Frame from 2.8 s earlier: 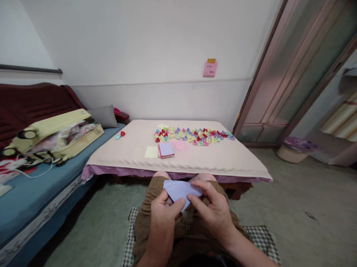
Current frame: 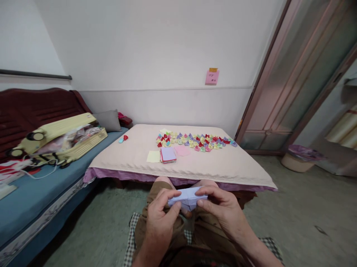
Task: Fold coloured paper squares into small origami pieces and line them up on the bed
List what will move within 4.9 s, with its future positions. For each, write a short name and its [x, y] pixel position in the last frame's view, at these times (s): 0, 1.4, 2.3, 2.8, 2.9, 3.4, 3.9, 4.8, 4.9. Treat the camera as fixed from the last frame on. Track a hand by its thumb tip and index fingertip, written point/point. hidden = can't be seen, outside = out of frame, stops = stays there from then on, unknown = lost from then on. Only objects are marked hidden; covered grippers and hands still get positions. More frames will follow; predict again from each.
lavender origami paper: [188, 197] [180, 193] [178, 195] [178, 200] [180, 205] [179, 208] [182, 207] stops
left hand: [178, 201]/[181, 196] [182, 203]/[181, 194] [177, 193]/[176, 189] [178, 196]/[179, 201] [179, 197]/[178, 204] [175, 195]/[166, 186] [172, 200]/[174, 196] [174, 203]/[181, 200] [174, 204]/[181, 201]
right hand: [198, 200]/[197, 196] [192, 191]/[192, 191] [184, 198]/[183, 202] [183, 199]/[184, 206] [182, 202]/[185, 209] [180, 204]/[184, 212] [181, 205]/[180, 204] stops

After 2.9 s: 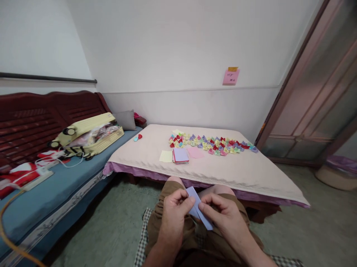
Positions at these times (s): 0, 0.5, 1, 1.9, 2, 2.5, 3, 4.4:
lavender origami paper: [196, 205] [195, 208] [199, 208] [198, 208] [199, 207] [195, 208] [194, 207] [202, 224]
left hand: [195, 198]/[194, 204] [191, 195]/[182, 185] [188, 199]/[191, 196] [190, 203]/[197, 200] [190, 204]/[198, 201] [185, 197]/[188, 197] [186, 196]/[189, 197] [200, 207]/[195, 206]
right hand: [198, 202]/[200, 210] [197, 205]/[200, 213] [197, 206]/[196, 205] [198, 205]/[197, 205] [198, 205]/[197, 205] [196, 205]/[195, 206] [196, 204]/[194, 205] [204, 218]/[204, 218]

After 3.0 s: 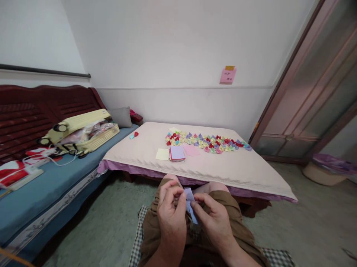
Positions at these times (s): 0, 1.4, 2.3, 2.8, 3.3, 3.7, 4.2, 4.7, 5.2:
lavender origami paper: [190, 204] [198, 221] [203, 220] [203, 222] [201, 221] [204, 219] [202, 220] [195, 213] [201, 215]
left hand: [182, 194]/[185, 195] [197, 204]/[192, 203] [193, 198]/[192, 199] [193, 199]/[194, 202] [190, 203]/[195, 203] [190, 198]/[191, 194] [193, 200]/[194, 207] [191, 194]/[189, 201] [200, 202]/[200, 208]
right hand: [192, 201]/[190, 203] [200, 215]/[201, 215] [207, 219]/[205, 207] [207, 221]/[206, 210] [206, 220]/[204, 209] [207, 218]/[207, 208] [204, 215]/[202, 209] [205, 215]/[200, 214] [205, 210]/[202, 214]

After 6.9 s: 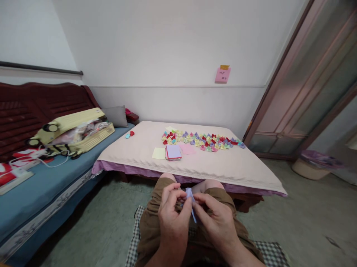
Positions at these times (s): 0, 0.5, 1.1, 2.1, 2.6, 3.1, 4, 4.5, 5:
lavender origami paper: [191, 200] [189, 199] [191, 204] [195, 213] [196, 215] [195, 213] [192, 199] [197, 201] [195, 200]
left hand: [185, 197]/[187, 197] [186, 198]/[190, 200] [188, 197]/[190, 201] [187, 199]/[188, 200] [186, 193]/[190, 199] [191, 198]/[190, 205] [180, 193]/[182, 186] [184, 199]/[194, 198] [183, 198]/[188, 199]
right hand: [194, 202]/[190, 200] [193, 202]/[188, 200] [193, 202]/[190, 198] [194, 205]/[193, 199] [195, 205]/[194, 200] [197, 203]/[193, 204] [207, 203]/[201, 200] [208, 201]/[204, 205] [209, 201]/[204, 204]

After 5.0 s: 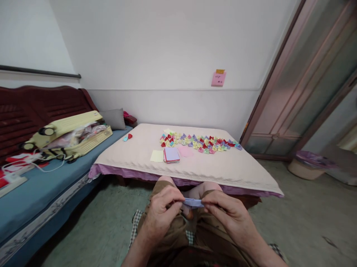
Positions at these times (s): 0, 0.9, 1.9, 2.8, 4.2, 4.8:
lavender origami paper: [193, 203] [194, 212] [196, 210] [195, 206] stops
left hand: [181, 202]/[186, 202] [180, 208]/[185, 206] [193, 200]/[191, 211] [191, 202]/[191, 195] [192, 203]/[194, 207] [189, 199]/[190, 201]
right hand: [206, 204]/[202, 207] [207, 213]/[206, 218] [198, 200]/[203, 207] [197, 202]/[199, 205] [201, 202]/[200, 207] [203, 201]/[200, 203]

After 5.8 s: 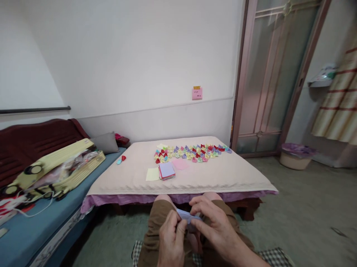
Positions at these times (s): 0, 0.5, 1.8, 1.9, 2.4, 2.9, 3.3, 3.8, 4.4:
left hand: [185, 218]/[188, 226] [186, 222]/[188, 231] [186, 225]/[180, 208] [189, 228]/[183, 209] [185, 220]/[188, 214] [182, 220]/[186, 217] [177, 216]/[181, 224] [177, 217]/[180, 225] [180, 218]/[182, 220]
right hand: [194, 218]/[193, 220] [196, 219]/[189, 220] [190, 214]/[190, 213] [190, 214]/[189, 213] [189, 215]/[189, 211] [187, 212]/[189, 212] [185, 214]/[184, 213] [182, 219]/[182, 219] [186, 218]/[188, 219]

